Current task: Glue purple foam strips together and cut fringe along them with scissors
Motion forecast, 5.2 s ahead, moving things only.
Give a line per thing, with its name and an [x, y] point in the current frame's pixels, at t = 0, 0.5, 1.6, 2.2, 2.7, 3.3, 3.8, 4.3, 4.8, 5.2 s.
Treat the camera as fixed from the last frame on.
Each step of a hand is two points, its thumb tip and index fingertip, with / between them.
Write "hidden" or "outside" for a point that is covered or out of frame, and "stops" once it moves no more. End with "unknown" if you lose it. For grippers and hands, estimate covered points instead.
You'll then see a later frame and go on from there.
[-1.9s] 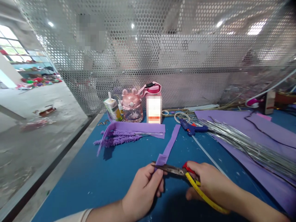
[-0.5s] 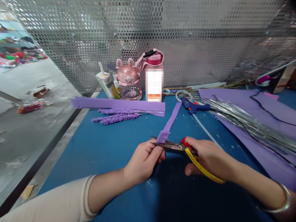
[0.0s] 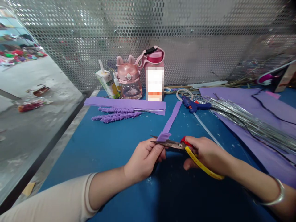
left hand: [164, 143]/[166, 159] [163, 143]/[168, 153] [162, 140]/[165, 152] [163, 142]/[165, 152] [165, 146]/[170, 149] [163, 142]/[167, 145] [163, 143]/[166, 149] [162, 142]/[161, 154] [162, 143]/[163, 155] [163, 147]/[164, 158]
right hand: [181, 164]/[192, 152] [182, 158]/[191, 153] [183, 167]/[190, 150] [182, 162]/[191, 151] [183, 158]/[192, 152] [183, 157]/[193, 152] [183, 158]/[193, 153] [184, 171]/[189, 151] [184, 176]/[187, 152] [183, 178]/[186, 152]

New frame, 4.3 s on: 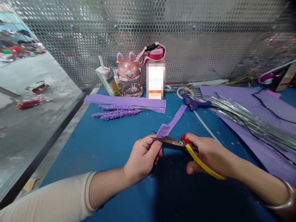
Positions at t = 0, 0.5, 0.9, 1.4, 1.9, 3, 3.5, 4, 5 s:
yellow and red handled scissors: [185, 145] [185, 145] [184, 146] [184, 146] [183, 146] [184, 147] [183, 148] [184, 148] [183, 151]
fringed purple foam strip: [163, 131] [162, 131] [165, 135] [165, 135] [165, 136] [164, 135] [162, 133] [162, 134] [166, 140]
left hand: [162, 139]/[161, 151] [162, 140]/[163, 152] [164, 144]/[164, 155] [164, 144]/[165, 156] [164, 143]/[164, 159] [163, 147]/[166, 152] [159, 144]/[160, 157] [159, 146]/[160, 158] [161, 152]/[164, 165]
right hand: [183, 168]/[189, 149] [184, 172]/[187, 149] [183, 174]/[186, 149] [179, 170]/[190, 152] [180, 166]/[191, 153] [180, 167]/[193, 159] [179, 178]/[186, 155] [179, 181]/[185, 155] [179, 188]/[180, 153]

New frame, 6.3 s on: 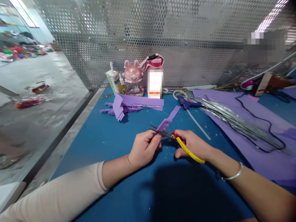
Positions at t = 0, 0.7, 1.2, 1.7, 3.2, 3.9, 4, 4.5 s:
left hand: [160, 135]/[160, 146] [158, 132]/[160, 140] [157, 131]/[160, 135] [159, 133]/[160, 139] [158, 133]/[160, 140] [158, 130]/[160, 134] [158, 131]/[161, 135] [159, 132]/[161, 138]
right hand: [172, 157]/[181, 143] [174, 156]/[180, 142] [174, 158]/[180, 141] [173, 158]/[179, 142] [172, 148]/[181, 143] [175, 154]/[180, 139] [175, 154]/[180, 139] [172, 150]/[181, 140]

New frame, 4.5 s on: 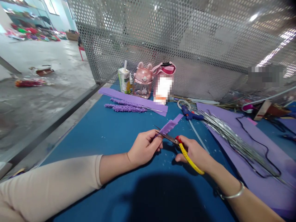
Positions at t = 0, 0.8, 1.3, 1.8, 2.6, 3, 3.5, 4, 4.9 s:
yellow and red handled scissors: [179, 142] [178, 141] [179, 141] [178, 142] [178, 141] [177, 142] [178, 140] [175, 137] [175, 138]
right hand: [171, 158]/[181, 149] [172, 151]/[180, 149] [174, 159]/[183, 150] [174, 160]/[181, 149] [172, 152]/[182, 151] [173, 152]/[182, 150] [173, 149]/[183, 144] [180, 145]/[169, 135] [168, 164]/[166, 135]

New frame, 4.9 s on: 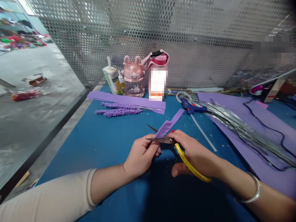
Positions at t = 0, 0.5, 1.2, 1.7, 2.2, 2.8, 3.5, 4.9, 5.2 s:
left hand: [160, 140]/[163, 148] [158, 141]/[162, 145] [159, 146]/[165, 148] [161, 143]/[163, 153] [163, 147]/[165, 150] [162, 143]/[166, 148] stops
right hand: [170, 176]/[165, 140] [170, 177]/[165, 141] [170, 176]/[165, 144] [171, 172]/[168, 145] [177, 167]/[172, 143] [177, 175]/[172, 141] [179, 182]/[171, 142] [174, 163]/[171, 147] [176, 168]/[173, 145]

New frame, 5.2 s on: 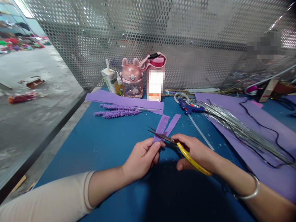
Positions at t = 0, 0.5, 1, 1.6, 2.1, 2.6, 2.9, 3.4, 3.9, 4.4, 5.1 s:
fringed purple foam strip: [162, 128] [164, 129] [165, 131] [166, 133] [166, 133] [164, 132] [163, 131] [162, 129] [163, 130] [162, 133] [165, 129]
left hand: [160, 143]/[164, 147] [160, 143]/[159, 157] [161, 144]/[161, 155] [162, 144]/[159, 162] [161, 144]/[158, 160] [160, 144]/[160, 157] [160, 144]/[164, 149] [158, 141]/[160, 152] [160, 143]/[160, 158] [159, 143]/[158, 158] [160, 142]/[163, 149]
right hand: [174, 168]/[171, 145] [178, 179]/[169, 141] [179, 183]/[170, 136] [177, 183]/[170, 137] [175, 179]/[172, 137] [172, 171]/[173, 138] [175, 173]/[173, 135] [180, 181]/[173, 129] [176, 176]/[172, 131] [172, 169]/[171, 133] [179, 176]/[173, 130]

